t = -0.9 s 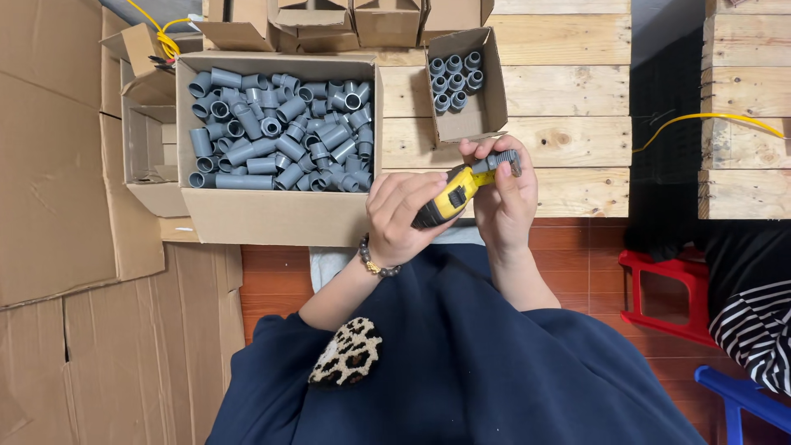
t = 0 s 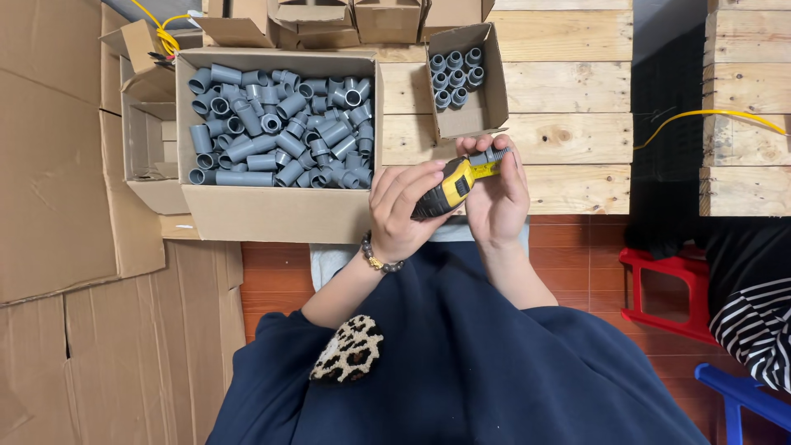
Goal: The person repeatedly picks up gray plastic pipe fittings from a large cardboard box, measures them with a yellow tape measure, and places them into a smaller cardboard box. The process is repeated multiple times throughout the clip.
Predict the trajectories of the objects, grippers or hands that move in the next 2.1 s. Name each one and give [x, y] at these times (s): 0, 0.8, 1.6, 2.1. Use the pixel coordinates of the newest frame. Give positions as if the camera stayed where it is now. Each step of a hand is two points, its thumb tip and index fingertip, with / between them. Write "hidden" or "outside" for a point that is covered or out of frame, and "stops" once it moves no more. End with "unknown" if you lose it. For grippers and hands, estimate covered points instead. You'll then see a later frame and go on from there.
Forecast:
yellow and black tape measure: [445, 192] [438, 182] [314, 164] [312, 167]
gray plastic pipe fitting: [488, 157] [497, 161] [514, 107] [488, 89]
left hand: [460, 195]/[443, 172] [449, 192]/[435, 165] [316, 168]/[291, 150] [310, 174]/[291, 152]
right hand: [508, 155]/[497, 145] [489, 158]/[489, 150] [501, 111]/[505, 92] [495, 97]/[483, 79]

